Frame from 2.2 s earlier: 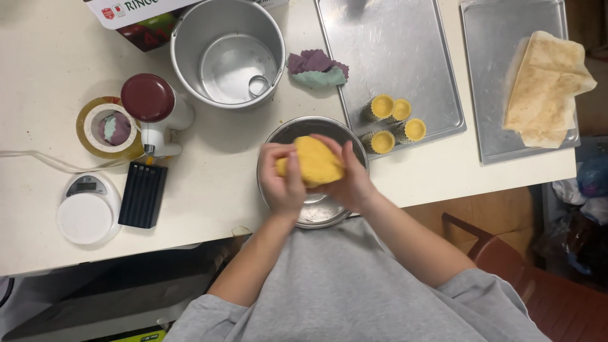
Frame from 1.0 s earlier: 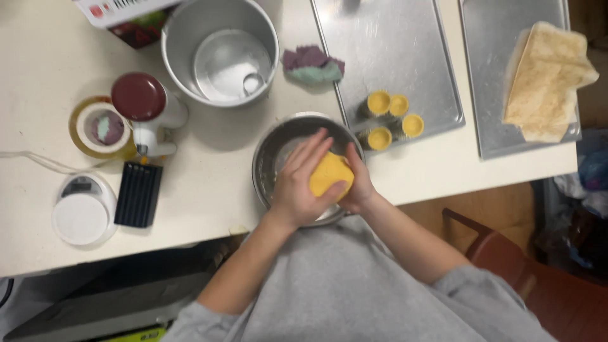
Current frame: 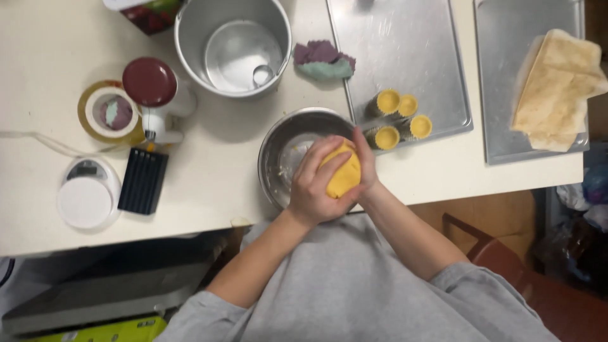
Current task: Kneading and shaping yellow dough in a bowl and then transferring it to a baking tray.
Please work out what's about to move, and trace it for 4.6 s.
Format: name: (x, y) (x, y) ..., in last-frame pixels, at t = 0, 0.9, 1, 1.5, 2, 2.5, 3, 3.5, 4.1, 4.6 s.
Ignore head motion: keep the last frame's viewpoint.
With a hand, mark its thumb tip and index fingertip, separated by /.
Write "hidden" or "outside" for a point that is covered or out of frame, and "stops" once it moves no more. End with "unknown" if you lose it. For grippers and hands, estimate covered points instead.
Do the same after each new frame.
yellow dough ball: (341, 171) (334, 182) (333, 179) (337, 158) (332, 189) (342, 187) (312, 172) (262, 177) (296, 172) (303, 174)
left hand: (364, 184)/(347, 152) (355, 189)/(341, 160) (347, 175)/(333, 160) (335, 145)/(326, 114) (340, 183)/(335, 185) (356, 203)/(357, 163) (294, 148)/(299, 154) (227, 150)/(240, 159) (270, 142)/(280, 148) (270, 142)/(280, 148)
right hand: (360, 129)/(328, 140) (366, 139)/(307, 145) (368, 136)/(312, 139) (381, 129)/(318, 126) (355, 136)/(317, 165) (371, 142)/(319, 153) (330, 128)/(309, 150) (334, 175)/(334, 173) (309, 172)/(309, 164) (319, 201)/(319, 150)

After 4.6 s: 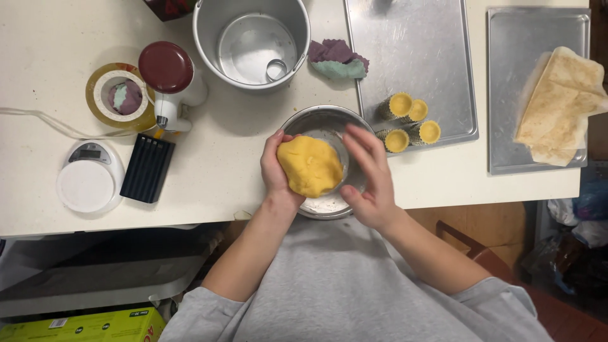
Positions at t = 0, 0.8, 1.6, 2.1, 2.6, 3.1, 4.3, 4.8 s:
yellow dough ball: (310, 166) (335, 165) (341, 164) (339, 173) (328, 140) (311, 148) (292, 160) (297, 185)
left hand: (279, 131)/(289, 139) (310, 138)/(318, 139) (351, 161)/(351, 137) (360, 173)/(350, 147) (283, 131)/(268, 110) (274, 148)/(274, 141) (278, 151)/(277, 139) (281, 132)/(285, 123)
right hand: (330, 195)/(332, 143) (382, 153)/(345, 132) (394, 147)/(328, 143) (358, 139)/(329, 147) (323, 154)/(333, 125) (315, 166)/(313, 132) (308, 167)/(287, 148) (307, 186)/(287, 175)

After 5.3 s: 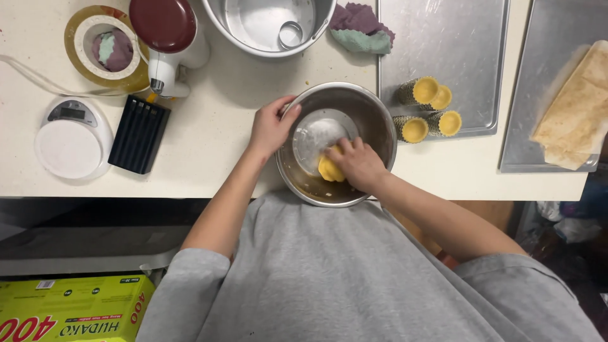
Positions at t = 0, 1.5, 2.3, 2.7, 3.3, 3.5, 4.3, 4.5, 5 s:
yellow dough ball: (332, 165) (334, 121) (343, 151) (327, 116) (351, 139) (339, 122) (336, 164) (353, 135) (311, 122)
shallow steel mixing bowl: (336, 144) (347, 143) (339, 144) (348, 142) (339, 139) (335, 140) (332, 143) (341, 143) (351, 109)
left hand: (297, 110)/(296, 101) (289, 127)/(293, 121) (269, 153)/(273, 152) (309, 98)/(309, 98) (273, 142)/(282, 145) (303, 94)/(287, 71) (288, 124)/(283, 105) (295, 158)/(277, 133) (289, 122)/(293, 118)
right hand: (345, 167)/(325, 151) (326, 124)/(334, 111) (344, 169)/(340, 135) (336, 125)/(338, 103) (355, 156)/(351, 122) (341, 136)/(352, 101) (347, 177)/(331, 152) (343, 144)/(361, 116) (317, 130)/(317, 99)

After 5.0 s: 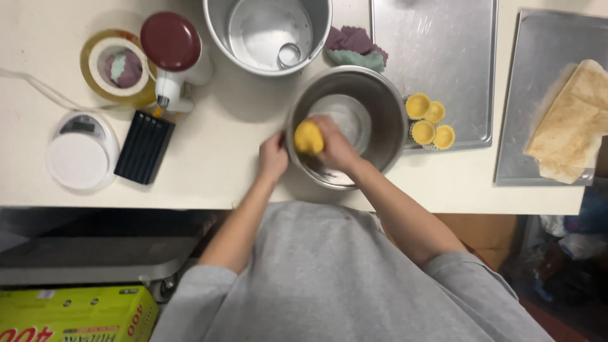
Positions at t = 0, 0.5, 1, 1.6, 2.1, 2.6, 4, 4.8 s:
yellow dough ball: (309, 139) (310, 190) (328, 169) (348, 176) (341, 160) (341, 159) (361, 179) (343, 191)
shallow steel mixing bowl: (347, 126) (323, 156) (315, 152) stops
left hand: (288, 139)/(292, 136) (282, 151)/(282, 132) (345, 169)/(340, 146) (372, 178)/(360, 158) (305, 140)/(321, 133) (350, 156)/(350, 141) (292, 136)/(292, 138) (340, 193)/(330, 169)
right hand: (315, 146)/(314, 117) (313, 200)/(298, 176) (356, 154)/(321, 154) (368, 136)/(332, 148) (363, 138)/(327, 137) (363, 127)/(335, 141) (386, 148)/(359, 155) (358, 167)/(344, 172)

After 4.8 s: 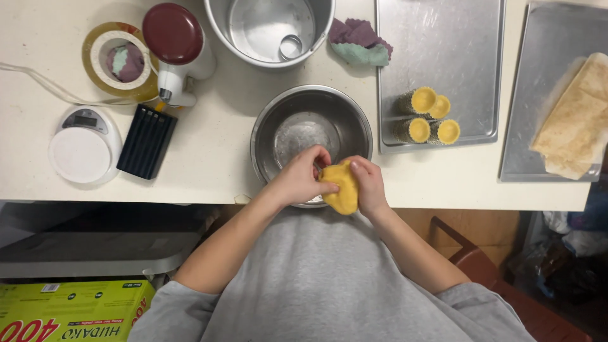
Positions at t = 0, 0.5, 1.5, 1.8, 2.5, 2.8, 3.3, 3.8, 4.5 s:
yellow dough ball: (340, 187) (346, 186) (368, 171) (366, 171) (367, 174) (356, 174) (371, 169) (365, 180) (354, 177)
left hand: (337, 189)/(327, 165) (346, 176)/(344, 150) (309, 113)/(298, 125) (312, 110)/(303, 126) (327, 128)/(306, 141) (358, 170)/(352, 149) (314, 114)/(301, 121) (311, 121)/(305, 136) (360, 186)/(359, 155)
right hand: (355, 163)/(341, 168) (364, 151)/(342, 160) (393, 144)/(371, 147) (391, 145)/(369, 149) (392, 147)/(369, 150) (381, 148)/(359, 151) (395, 145)/(373, 147) (390, 154)/(370, 157) (378, 152)/(358, 155)

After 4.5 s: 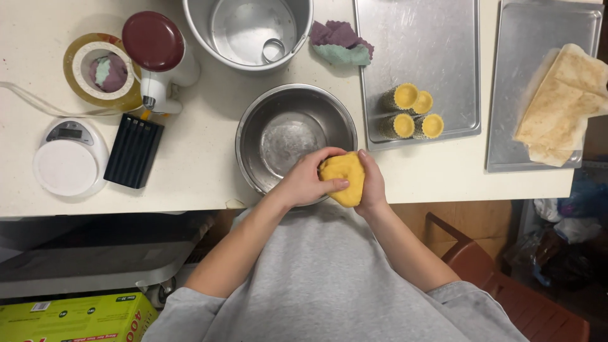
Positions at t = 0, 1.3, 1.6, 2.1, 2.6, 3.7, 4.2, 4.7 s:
yellow dough ball: (343, 178) (367, 180) (336, 171) (338, 169) (329, 172) (341, 176) (320, 163) (331, 184)
left hand: (348, 186)/(346, 155) (380, 191)/(367, 157) (339, 159)/(336, 152) (371, 186)/(347, 142) (305, 148)/(319, 148) (343, 161)/(343, 125) (301, 146)/(309, 152) (345, 179)/(338, 153)
right hand: (365, 152)/(346, 155) (403, 139)/(362, 147) (380, 127)/(333, 137) (370, 124)/(315, 133) (365, 127)/(314, 128) (398, 125)/(325, 113) (365, 114)/(309, 121) (352, 138)/(308, 145)

